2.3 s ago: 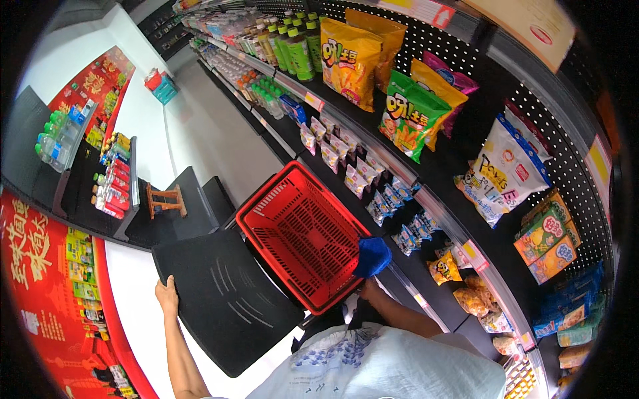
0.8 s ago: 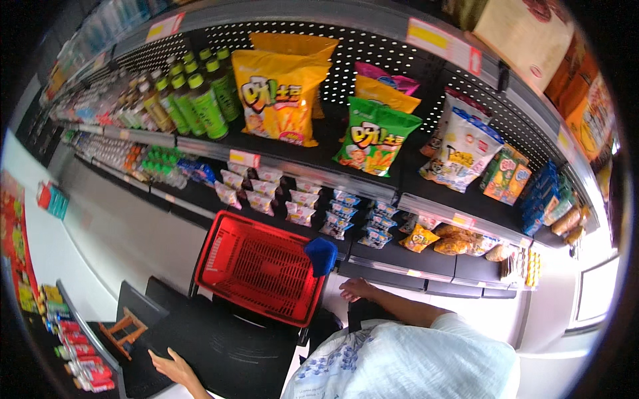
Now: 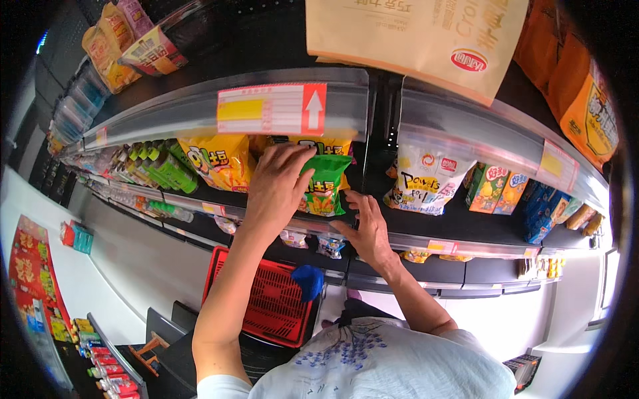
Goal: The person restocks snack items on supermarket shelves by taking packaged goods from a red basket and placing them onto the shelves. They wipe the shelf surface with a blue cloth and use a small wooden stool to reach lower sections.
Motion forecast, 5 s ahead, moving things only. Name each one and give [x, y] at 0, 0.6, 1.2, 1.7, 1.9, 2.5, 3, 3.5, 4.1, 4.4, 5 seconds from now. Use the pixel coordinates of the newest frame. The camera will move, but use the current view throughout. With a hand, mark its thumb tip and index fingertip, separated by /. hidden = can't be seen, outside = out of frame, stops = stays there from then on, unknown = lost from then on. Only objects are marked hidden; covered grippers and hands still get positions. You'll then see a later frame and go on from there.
green potato snack bag: [321, 185] [282, 207] [260, 309] [289, 317] [286, 317] [276, 319] stops
small yellow potato snack bag: [329, 149] [329, 149] [329, 149] [329, 149] [329, 149] [329, 149] [319, 183] [264, 279] [283, 304] [293, 304] [281, 305]
left hand: [310, 171]/[313, 152] [259, 203]/[254, 199] [251, 313]/[248, 316] [291, 320]/[283, 321] [291, 321]/[285, 320] [279, 264]/[283, 266] [298, 178]/[297, 159] [245, 276]/[237, 277] [272, 307]/[272, 308] [286, 307]/[284, 313] [276, 306]/[283, 309]
right hand: [338, 224]/[350, 193] [334, 217]/[337, 198] [328, 294]/[323, 284] [349, 295]/[346, 285] [350, 278]/[348, 265] [359, 140]/[368, 123] [339, 168]/[335, 161] [282, 253]/[271, 238] [316, 296]/[313, 289] [328, 294]/[325, 286] [335, 183]/[350, 159]

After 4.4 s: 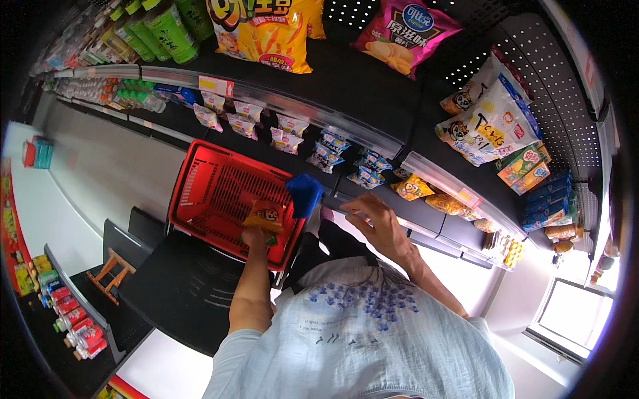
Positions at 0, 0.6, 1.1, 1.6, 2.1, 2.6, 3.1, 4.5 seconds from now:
pink chip bag: [406, 35] [406, 35] [390, 37] [375, 47] [395, 81] [325, 142] [258, 218] [263, 202]
left hand: [257, 222]/[253, 228] [252, 221]/[258, 225] [267, 180]/[271, 184] [361, 61]/[359, 47] [380, 49]/[378, 42] [284, 121]/[290, 102] [226, 217]/[219, 215] [239, 184]/[240, 188]
right hand: [348, 218]/[347, 209] [397, 88]/[419, 69] [386, 46]/[413, 30] [366, 75]/[394, 50] [380, 128]/[393, 85] [358, 166]/[351, 111] [308, 213]/[300, 176] [342, 218]/[338, 199]

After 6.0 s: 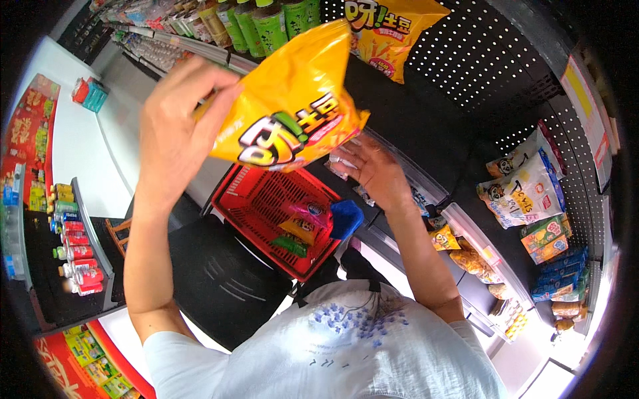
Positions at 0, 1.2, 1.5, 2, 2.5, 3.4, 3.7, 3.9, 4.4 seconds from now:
large yellow potato snack bag: [288, 108] [261, 179] [283, 179] stops
large yellow potato snack bag: [389, 32] [389, 32] [389, 32] [377, 43] [369, 38] [248, 178] [253, 180] [254, 177] [258, 179]
left hand: [233, 93]/[227, 89] [248, 174]/[244, 169] [297, 83]/[295, 69] outside outside [252, 194]/[251, 192] [262, 200]/[260, 199] [261, 193]/[260, 191] [337, 224]/[330, 218]
right hand: [373, 142]/[350, 134] [362, 236]/[354, 239] [355, 234]/[347, 234] [359, 239]/[348, 239] [355, 243]/[347, 244] [354, 252]/[347, 252] [358, 254]/[353, 255] stops

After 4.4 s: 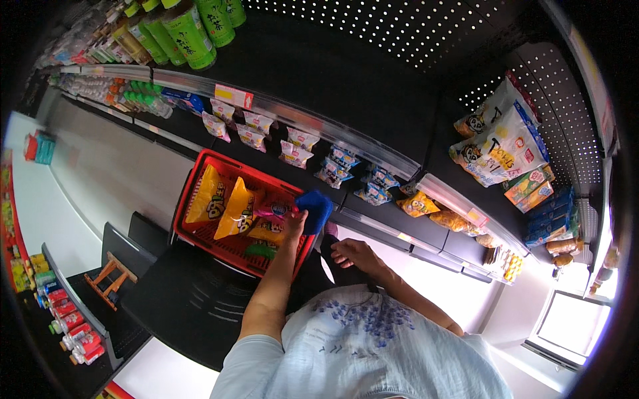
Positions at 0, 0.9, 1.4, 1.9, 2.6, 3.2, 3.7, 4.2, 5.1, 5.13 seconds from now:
blue cloth: [313, 210] [410, 175] [321, 115] [200, 76] [264, 74] [278, 47] hidden hidden [283, 44] [289, 47]
left hand: [312, 216]/[303, 211] [406, 165]/[399, 171] [302, 100]/[289, 121] [188, 64]/[183, 71] [248, 64]/[245, 65] [292, 62]/[279, 42] [318, 46]/[305, 34] [437, 117]/[431, 96] [297, 58]/[292, 42] [296, 58]/[292, 42]
right hand: [341, 247]/[335, 248] [350, 238]/[343, 240] [354, 233]/[347, 237] [349, 232]/[343, 236] [347, 233]/[340, 235] [351, 230]/[344, 235] [357, 233]/[351, 239] [361, 227]/[352, 228] stops

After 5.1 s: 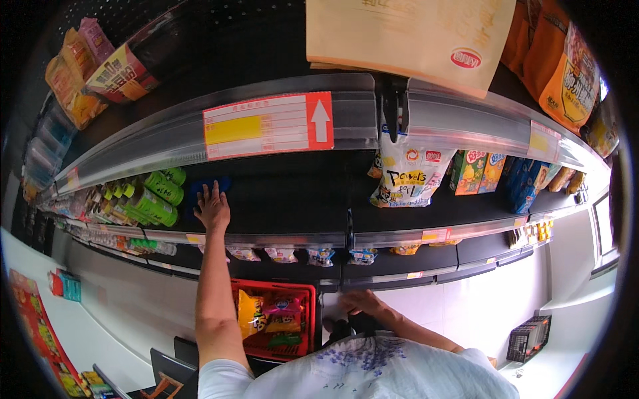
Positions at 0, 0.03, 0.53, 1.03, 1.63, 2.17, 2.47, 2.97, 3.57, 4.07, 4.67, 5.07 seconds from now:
blue cloth: [208, 195] [212, 194] [304, 188] hidden hidden hidden hidden hidden hidden hidden hidden hidden
left hand: [228, 193]/[220, 181] [228, 193]/[220, 181] [307, 196]/[305, 183] [307, 108]/[296, 100] [293, 127]/[285, 119] [294, 139]/[286, 132] [252, 117]/[245, 113] [257, 125]/[250, 121] [243, 133]/[237, 131] [214, 131]/[211, 130] [276, 153]/[272, 149] [335, 153]/[330, 147]
right hand: [346, 296]/[342, 298] [347, 296]/[343, 298] [340, 297]/[336, 301] [349, 293]/[345, 297] [345, 276]/[339, 268] [309, 200]/[300, 184] [307, 200]/[298, 183] [309, 199]/[299, 182] [312, 199]/[300, 181] [321, 201]/[310, 185] [311, 200]/[303, 184] [323, 206]/[319, 199]

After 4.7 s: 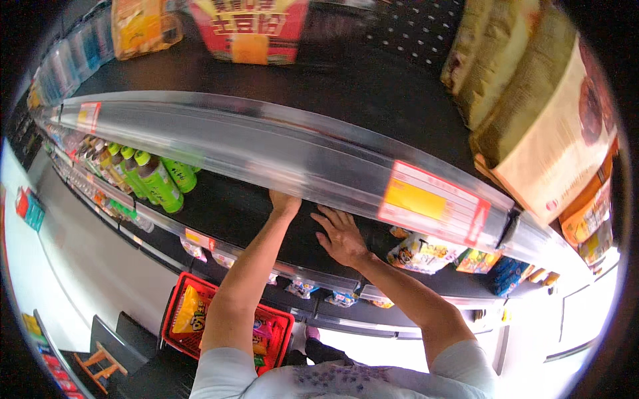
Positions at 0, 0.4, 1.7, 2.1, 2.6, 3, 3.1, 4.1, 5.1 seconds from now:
pink chip bag: [264, 331] [264, 331] [264, 331] [264, 331] [264, 331] [253, 326] [254, 325] [238, 376] [341, 294]
blue cloth: hidden hidden [312, 334] [298, 355] [284, 320] stops
left hand: [300, 175]/[295, 170] [357, 197]/[352, 188] [307, 318]/[308, 307] [293, 353]/[290, 346] [270, 337]/[270, 337] [269, 328]/[270, 333] [272, 328]/[272, 334] [206, 358]/[202, 363] [306, 315]/[294, 278]
right hand: [322, 236]/[319, 217] [338, 248]/[336, 240] [352, 311]/[323, 311] [317, 345]/[318, 340] [302, 315]/[306, 303] [315, 325]/[317, 317] [321, 330]/[322, 325] [272, 352]/[251, 315] [333, 298]/[339, 264]

